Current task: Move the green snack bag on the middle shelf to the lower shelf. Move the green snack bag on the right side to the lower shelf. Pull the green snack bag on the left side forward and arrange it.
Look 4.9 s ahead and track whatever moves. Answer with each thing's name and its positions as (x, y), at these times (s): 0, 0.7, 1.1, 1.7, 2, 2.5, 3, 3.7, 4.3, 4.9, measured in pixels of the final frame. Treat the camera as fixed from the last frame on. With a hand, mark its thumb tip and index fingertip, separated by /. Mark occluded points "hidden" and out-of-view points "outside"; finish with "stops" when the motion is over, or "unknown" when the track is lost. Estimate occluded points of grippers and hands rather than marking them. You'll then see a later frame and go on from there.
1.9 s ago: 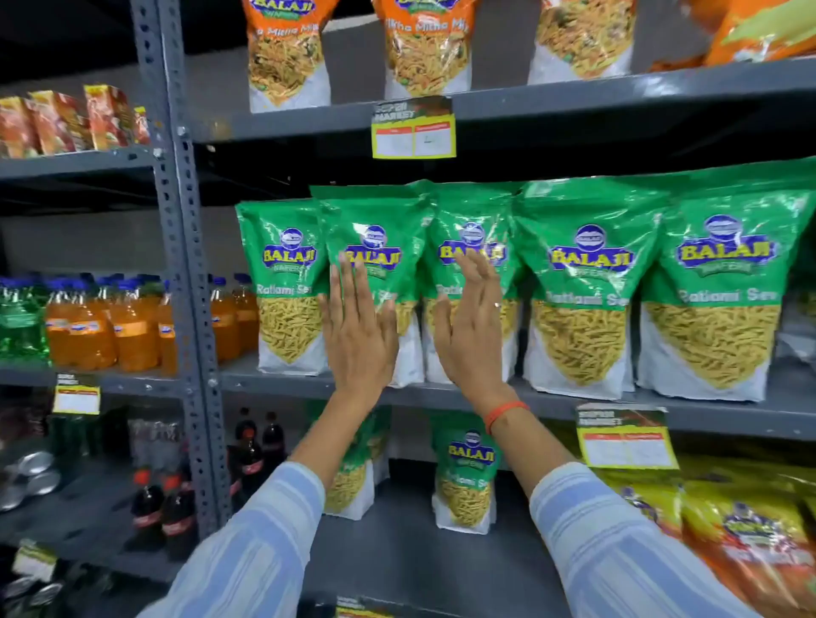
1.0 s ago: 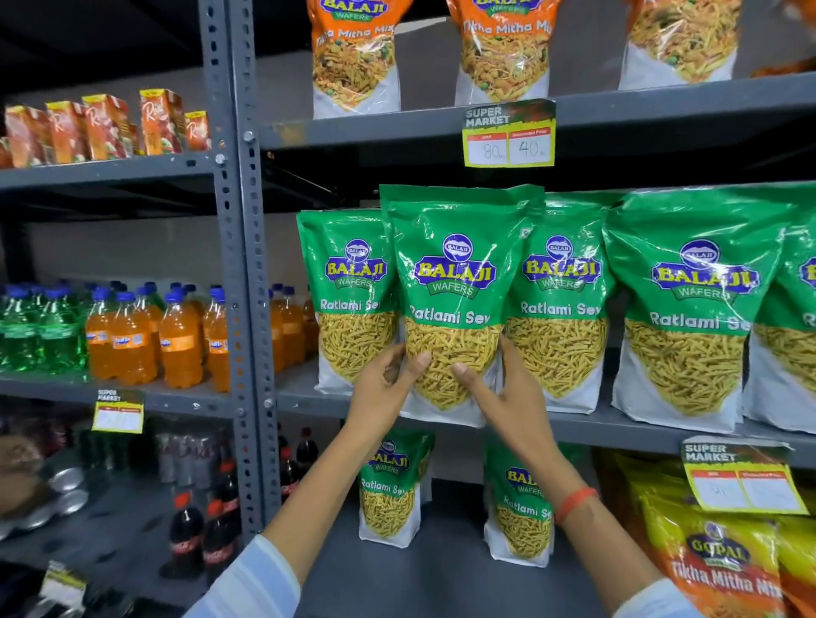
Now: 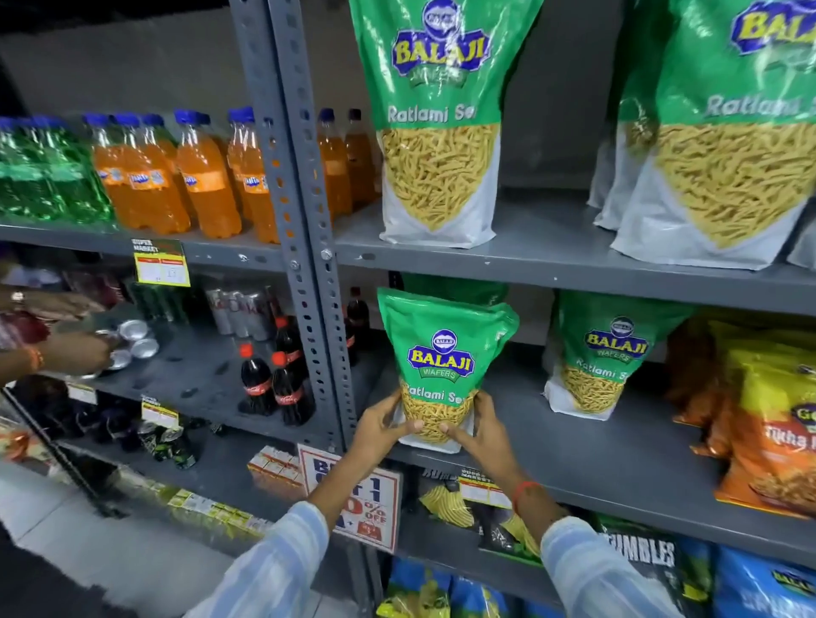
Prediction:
green Balaji Ratlami Sev bag: outside outside outside outside outside outside (633, 391) (613, 406) (642, 397) (642, 397)
left hand: (427, 432)/(415, 395) (420, 407)/(379, 366) (565, 297)/(514, 237) outside outside outside/(799, 285) (616, 475)/(583, 418) (603, 473)/(567, 432) (644, 298)/(588, 243) (431, 153)/(379, 131)
right hand: (441, 427)/(464, 394) (441, 396)/(478, 365) (648, 267)/(648, 243) outside outside outside (643, 464)/(662, 428) (619, 462)/(629, 430) (736, 301)/(729, 276) (460, 156)/(496, 135)

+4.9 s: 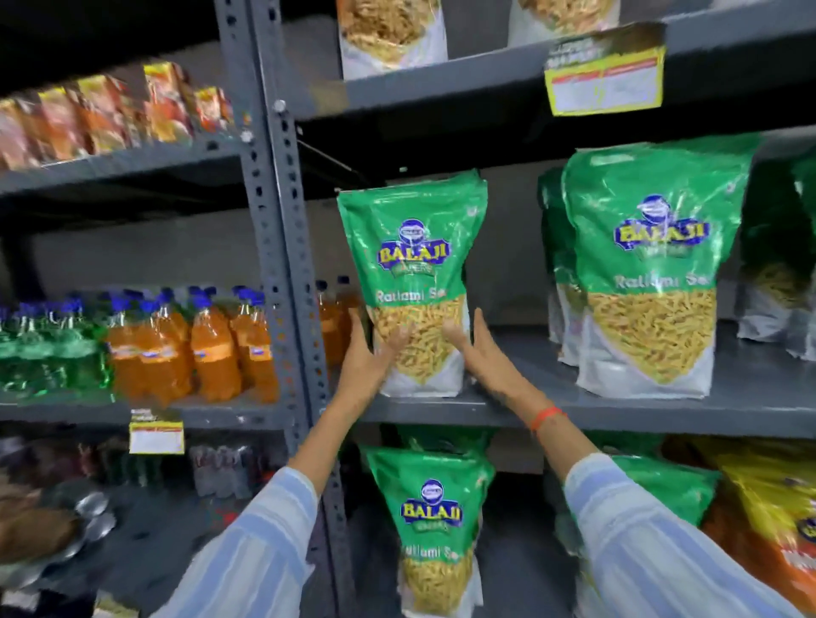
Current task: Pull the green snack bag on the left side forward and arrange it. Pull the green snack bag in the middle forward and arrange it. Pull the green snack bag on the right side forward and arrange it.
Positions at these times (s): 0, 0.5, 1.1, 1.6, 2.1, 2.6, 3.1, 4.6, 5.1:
left hand: (414, 328)/(368, 305) (410, 345)/(407, 319) (473, 317)/(417, 273) (657, 327)/(576, 302) (671, 336)/(637, 325) (660, 339)/(624, 323) (778, 291)/(671, 236) outside outside
right hand: (436, 324)/(463, 301) (421, 339)/(438, 304) (509, 297)/(522, 259) (670, 312)/(683, 279) (672, 327)/(652, 295) (687, 326)/(651, 295) (809, 269)/outside outside outside

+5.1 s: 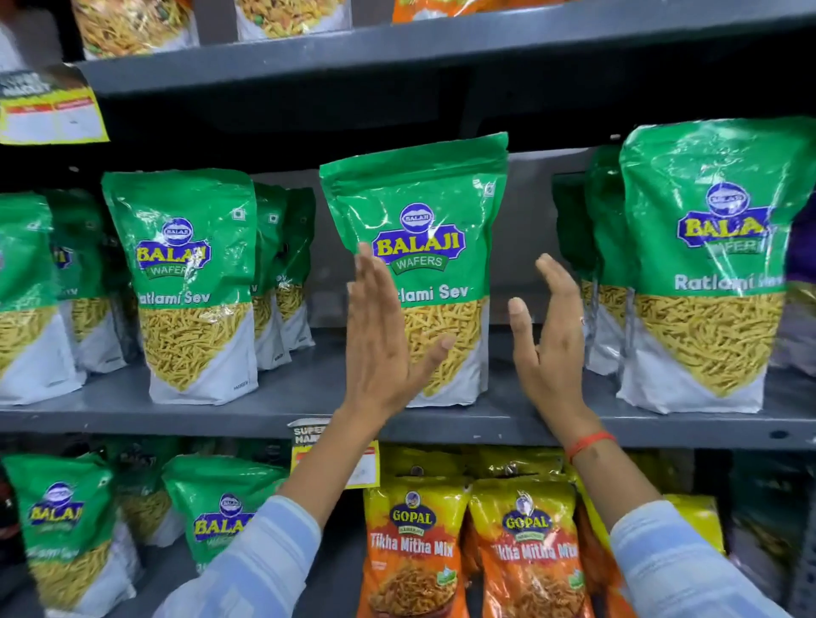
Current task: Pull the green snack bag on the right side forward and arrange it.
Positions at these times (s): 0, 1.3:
left hand: (450, 327)/(373, 259) (737, 338)/(651, 314)
right hand: (517, 296)/(537, 263) (748, 329)/(729, 317)

